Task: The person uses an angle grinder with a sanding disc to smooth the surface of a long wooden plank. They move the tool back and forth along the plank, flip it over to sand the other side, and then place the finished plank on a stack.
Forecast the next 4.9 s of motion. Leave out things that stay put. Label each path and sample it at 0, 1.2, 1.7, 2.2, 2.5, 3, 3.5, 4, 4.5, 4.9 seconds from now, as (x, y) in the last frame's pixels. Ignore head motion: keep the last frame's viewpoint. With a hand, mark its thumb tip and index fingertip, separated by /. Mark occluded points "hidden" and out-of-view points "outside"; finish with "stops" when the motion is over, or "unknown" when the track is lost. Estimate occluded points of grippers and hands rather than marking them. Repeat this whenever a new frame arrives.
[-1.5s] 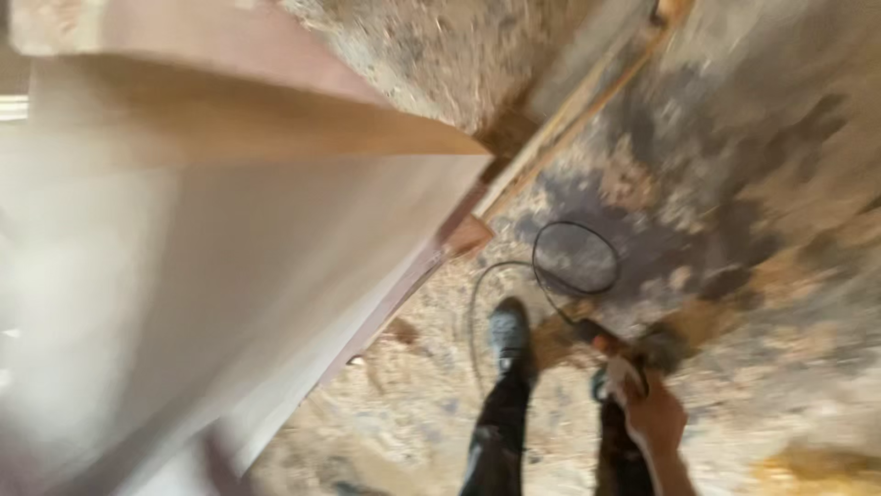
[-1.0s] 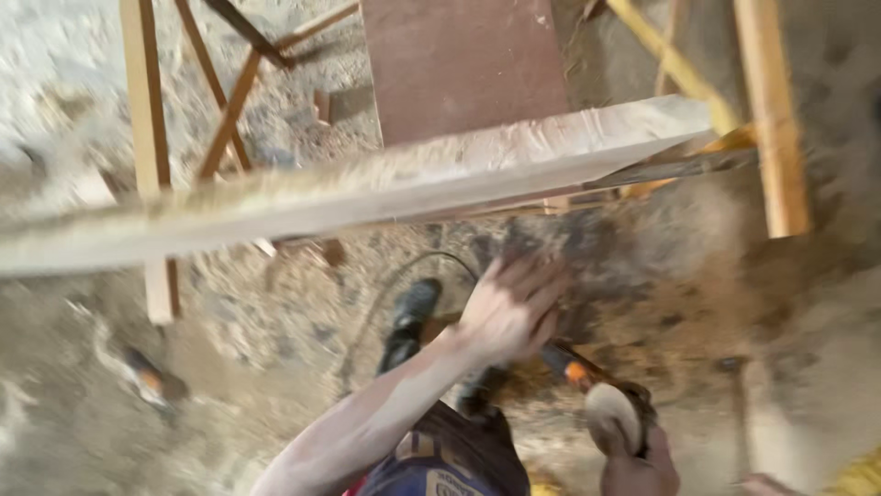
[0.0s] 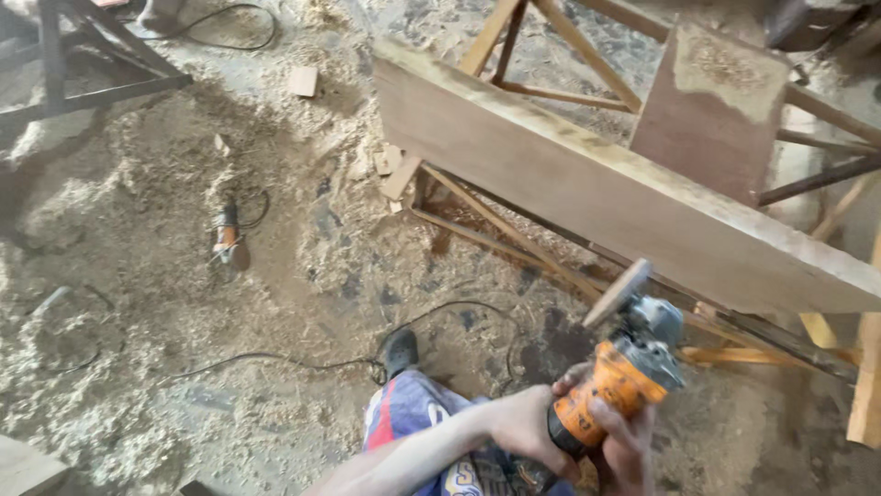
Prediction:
orange and black angle grinder: (613, 386) (546, 186) (446, 122) (396, 80) (447, 117) (562, 172) (465, 116) (376, 66) (515, 156) (564, 163)
long pale wooden plank: (613, 193) (613, 193) (613, 193) (581, 203) (599, 205) (570, 209) (601, 207) (593, 206) (601, 206) (584, 207)
left hand: (568, 480)/(573, 450) (533, 269)/(529, 246) (389, 161)/(395, 153) (394, 89)/(400, 58) (393, 88)/(400, 64) stops
right hand: (592, 410)/(600, 360) (553, 183)/(540, 168) (413, 137)/(434, 127) (373, 88)/(410, 78) (422, 122)/(464, 114) (536, 177)/(555, 168) (440, 120)/(471, 115) (351, 70)/(398, 62) (489, 162)/(507, 157) (539, 162)/(562, 156)

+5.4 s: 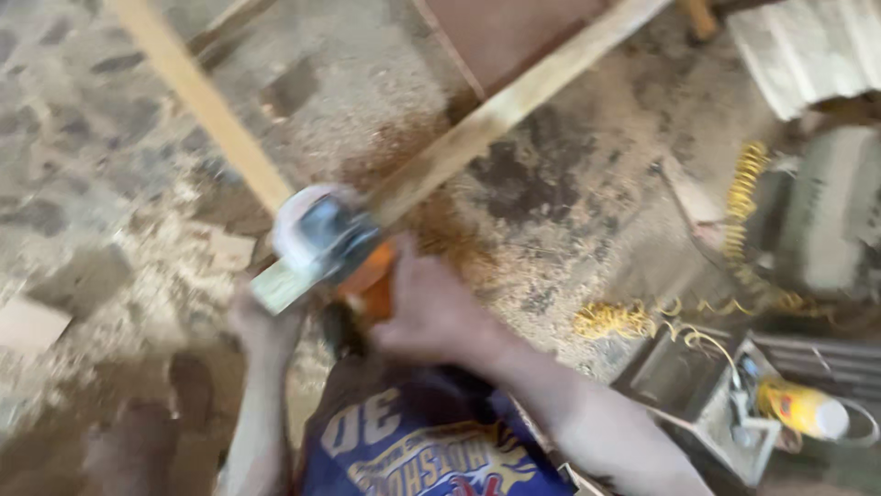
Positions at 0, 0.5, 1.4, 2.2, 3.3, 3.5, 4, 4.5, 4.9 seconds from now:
orange and black angle grinder: (361, 273) (447, 221) (578, 139) (348, 300) (625, 102) (657, 72) (673, 53) (494, 174) (366, 287)
long pale wooden plank: (489, 121) (499, 118) (505, 120) (485, 131) (557, 72) (568, 60) (565, 69) (534, 90) (482, 140)
left hand: (305, 288)/(278, 266) (291, 307)/(268, 279) (290, 267)/(278, 258) (228, 275)/(267, 275) (381, 240)/(343, 219) (401, 222)/(357, 196) (408, 216)/(363, 208) (312, 226)/(315, 237) (216, 298)/(270, 271)
right hand: (383, 322)/(402, 238) (467, 270)/(467, 208) (566, 164)/(592, 129) (355, 340)/(366, 273) (616, 132)/(624, 94) (646, 102)/(649, 58) (653, 74)/(662, 47) (488, 209)/(496, 150) (364, 323)/(365, 257)

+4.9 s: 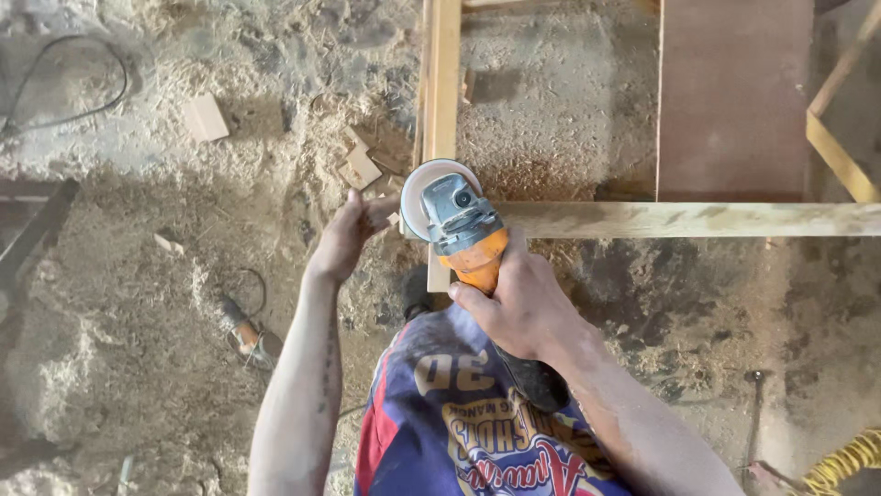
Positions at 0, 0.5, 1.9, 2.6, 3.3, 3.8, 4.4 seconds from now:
orange and black angle grinder: (478, 262) (590, 311) (716, 294) outside (826, 272) outside outside
long pale wooden plank: (661, 220) (676, 216) (712, 215) (726, 217) (737, 217) (730, 216) (720, 221)
left hand: (353, 188)/(399, 198) (379, 179)/(421, 194) (504, 229)/(442, 236) (710, 230)/(676, 201) (725, 221)/(676, 208) (719, 234)/(682, 202) (702, 241)/(664, 210)
right hand: (457, 287)/(494, 239) (563, 326)/(589, 296) (697, 306)/(732, 286) outside (815, 286)/(844, 270) outside outside

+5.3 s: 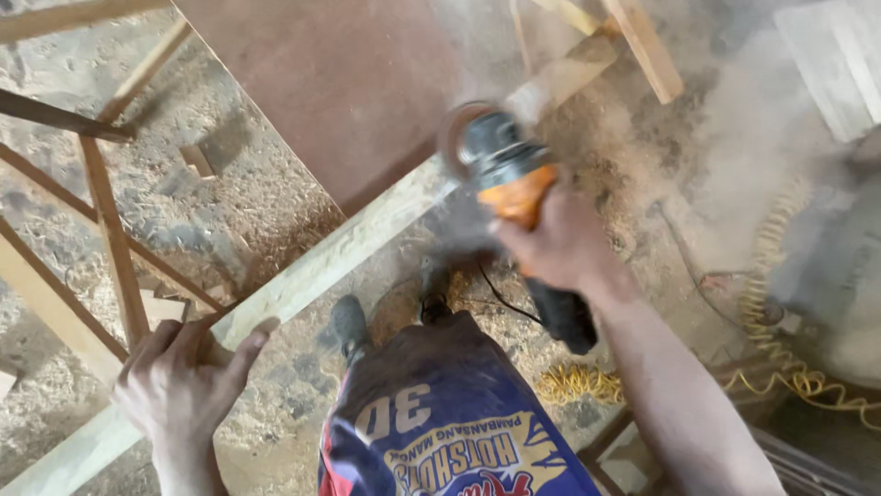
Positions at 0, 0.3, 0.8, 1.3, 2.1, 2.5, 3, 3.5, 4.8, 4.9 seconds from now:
orange and black angle grinder: (520, 207) (424, 267) (566, 184) (647, 114) (484, 231) (533, 203) (592, 171) (654, 133) (600, 140) (614, 131)
long pale wooden plank: (319, 269) (304, 279) (263, 313) (305, 284) (341, 250) (347, 249) (330, 252) (348, 251) (323, 263) (325, 267)
left hand: (251, 330)/(208, 338) (229, 314)/(217, 334) (344, 234)/(328, 265) (336, 211)/(328, 237) (314, 224)/(318, 249) (349, 253)/(308, 265) (355, 272)/(304, 269) (348, 272)/(310, 259) (327, 290)/(309, 252) (326, 286)/(308, 255)
right hand: (499, 229)/(509, 200) (415, 298)/(442, 248) (539, 209)/(557, 164) (617, 118)/(628, 94) (465, 260)/(492, 212) (508, 234)/(543, 185) (565, 179)/(605, 147) (626, 131)/(650, 116) (571, 157)/(593, 127) (588, 137)/(606, 111)

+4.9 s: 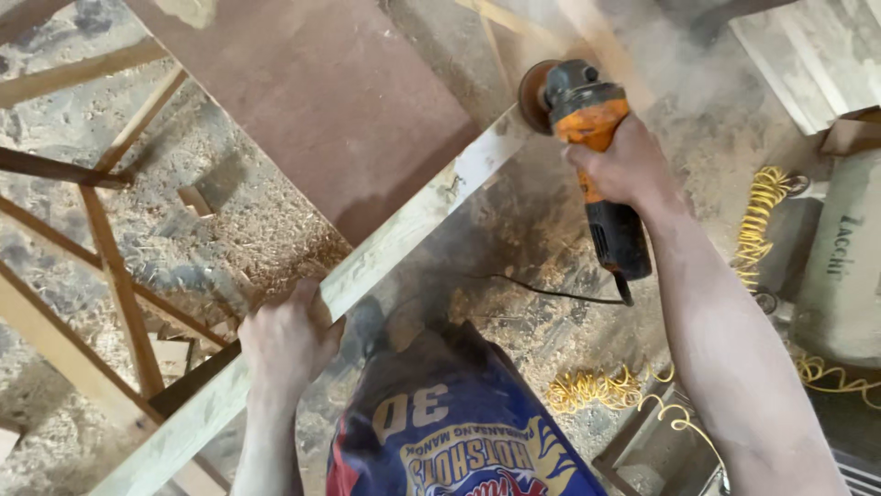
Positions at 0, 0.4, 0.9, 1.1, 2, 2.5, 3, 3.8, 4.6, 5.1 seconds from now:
orange and black angle grinder: (595, 145) (594, 134) (469, 259) (519, 236) (522, 200) (539, 189) (675, 145) (557, 250) (455, 222) (351, 143)
long pale wooden plank: (337, 292) (347, 280) (350, 273) (351, 275) (349, 272) (353, 273) (339, 288) (257, 247) (254, 225) (257, 211)
left hand: (340, 310)/(321, 282) (336, 312)/(318, 291) (342, 316)/(313, 281) (340, 316)/(312, 283) (338, 315)/(311, 282) (342, 316)/(312, 289) (346, 312)/(322, 272) (259, 167)/(217, 164) (253, 168)/(226, 163) (232, 148)/(218, 163)
right hand: (572, 152)/(586, 127) (570, 140)/(583, 115) (459, 288)/(492, 244) (507, 265)/(529, 227) (502, 227)/(534, 193) (523, 219)/(557, 171) (665, 125)/(674, 111) (550, 243)/(547, 239) (432, 235)/(458, 204) (339, 158)/(358, 135)

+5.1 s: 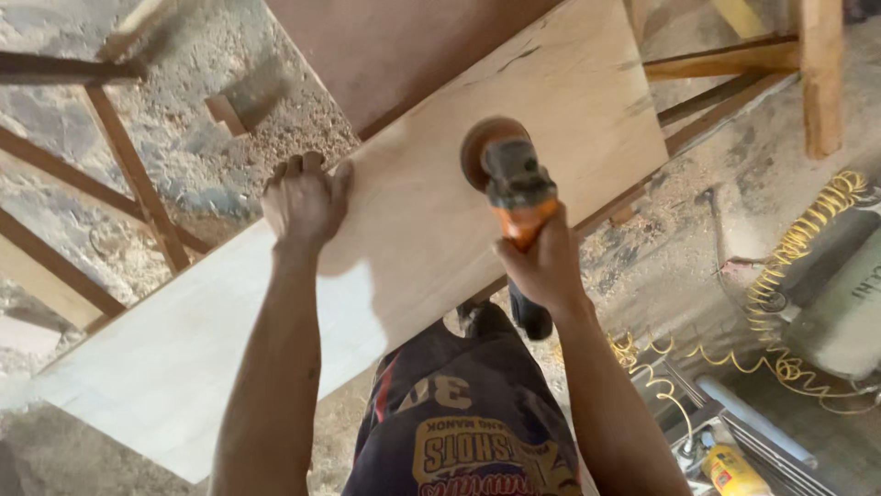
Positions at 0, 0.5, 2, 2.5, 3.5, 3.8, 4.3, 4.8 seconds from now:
orange and black angle grinder: (520, 220) (493, 167) (576, 102) (511, 133) (621, 235) (605, 301) (608, 360) (652, 380)
long pale wooden plank: (372, 248) (364, 254) (358, 253) (366, 252) (359, 259) (356, 251) (371, 252) (405, 312)
left hand: (349, 167)/(323, 174) (336, 173)/(318, 190) (319, 167)/(316, 183) (320, 169)/(319, 184) (322, 166)/(315, 177) (326, 169)/(312, 172) (335, 170)/(329, 206) (406, 232)/(392, 251)
right hand: (503, 241)/(528, 208) (484, 187)/(507, 156) (557, 118)/(592, 88) (492, 148)/(522, 115) (604, 230)/(632, 213) (582, 306)/(612, 290) (592, 359)/(608, 346) (638, 381)/(658, 368)

